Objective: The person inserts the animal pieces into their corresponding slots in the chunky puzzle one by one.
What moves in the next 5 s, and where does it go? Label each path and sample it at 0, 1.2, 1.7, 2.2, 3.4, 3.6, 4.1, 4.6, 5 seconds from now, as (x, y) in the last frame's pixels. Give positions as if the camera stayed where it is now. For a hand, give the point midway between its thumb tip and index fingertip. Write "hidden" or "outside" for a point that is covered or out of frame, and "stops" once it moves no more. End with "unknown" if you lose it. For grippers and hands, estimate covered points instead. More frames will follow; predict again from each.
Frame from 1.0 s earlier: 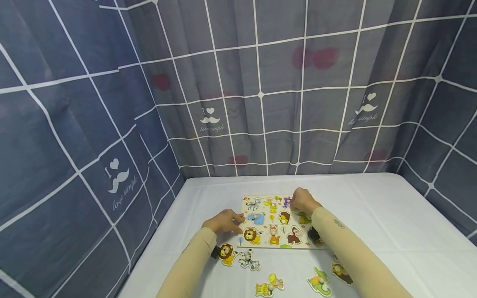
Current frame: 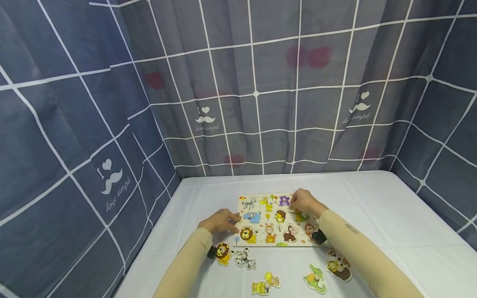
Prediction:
right hand: (290, 210) (296, 214) (296, 218) (295, 223) (299, 245) (301, 248) (304, 259) (313, 279) (315, 281)

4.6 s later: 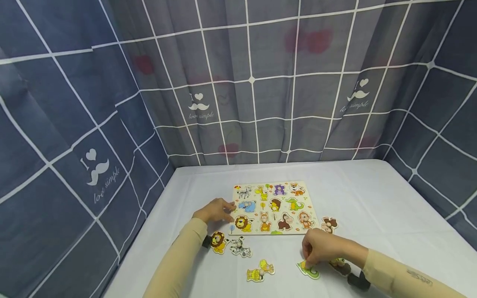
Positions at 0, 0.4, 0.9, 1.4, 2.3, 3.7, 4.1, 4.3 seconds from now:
green crocodile puzzle piece: (308, 268) (308, 268) (308, 259) (310, 251) (310, 233) (305, 218) (302, 216) (301, 214)
right hand: (307, 268) (309, 271) (309, 261) (309, 254) (309, 234) (302, 218) (300, 215) (299, 214)

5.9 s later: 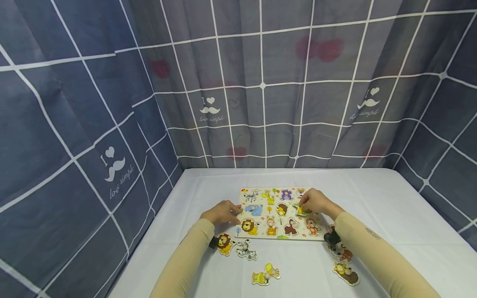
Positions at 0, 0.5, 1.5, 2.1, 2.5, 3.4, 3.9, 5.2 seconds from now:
right hand: (301, 210) (300, 210) (300, 210) (302, 212) (306, 213) (321, 220) (327, 227) (336, 234)

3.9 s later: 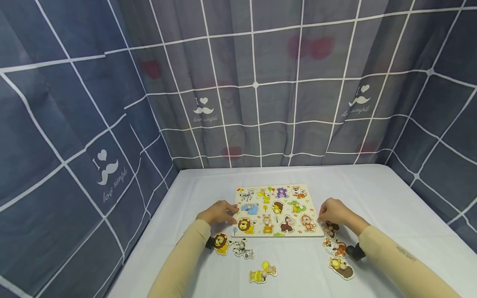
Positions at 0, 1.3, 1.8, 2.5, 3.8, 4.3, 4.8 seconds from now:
brown gorilla puzzle piece: (330, 228) (330, 231) (330, 230) (330, 228) (325, 222) (321, 221) (317, 222)
right hand: (322, 223) (331, 230) (330, 232) (332, 232) (329, 226) (324, 224) (320, 222)

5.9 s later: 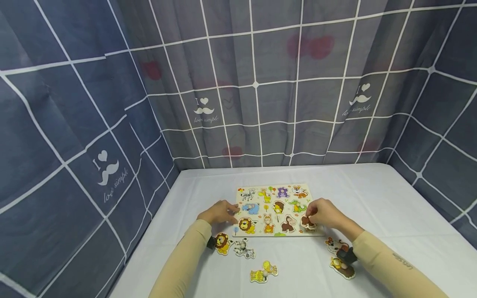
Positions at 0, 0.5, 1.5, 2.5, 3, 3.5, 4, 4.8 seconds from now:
brown gorilla puzzle piece: (308, 222) (304, 221) (290, 223) stops
right hand: (310, 221) (305, 221) (292, 221) (289, 226) (289, 226) (288, 226) (293, 227) (292, 233)

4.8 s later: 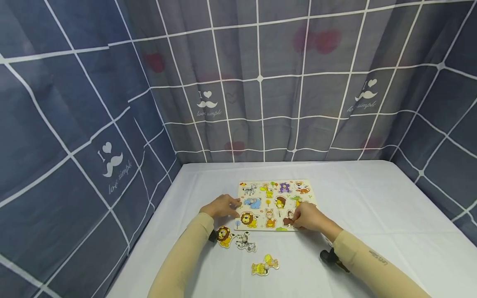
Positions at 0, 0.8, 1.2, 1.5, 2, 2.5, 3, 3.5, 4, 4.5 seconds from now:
right hand: (294, 228) (293, 230) (287, 229) (279, 230) (268, 232) (256, 234) (248, 238) (243, 242) stops

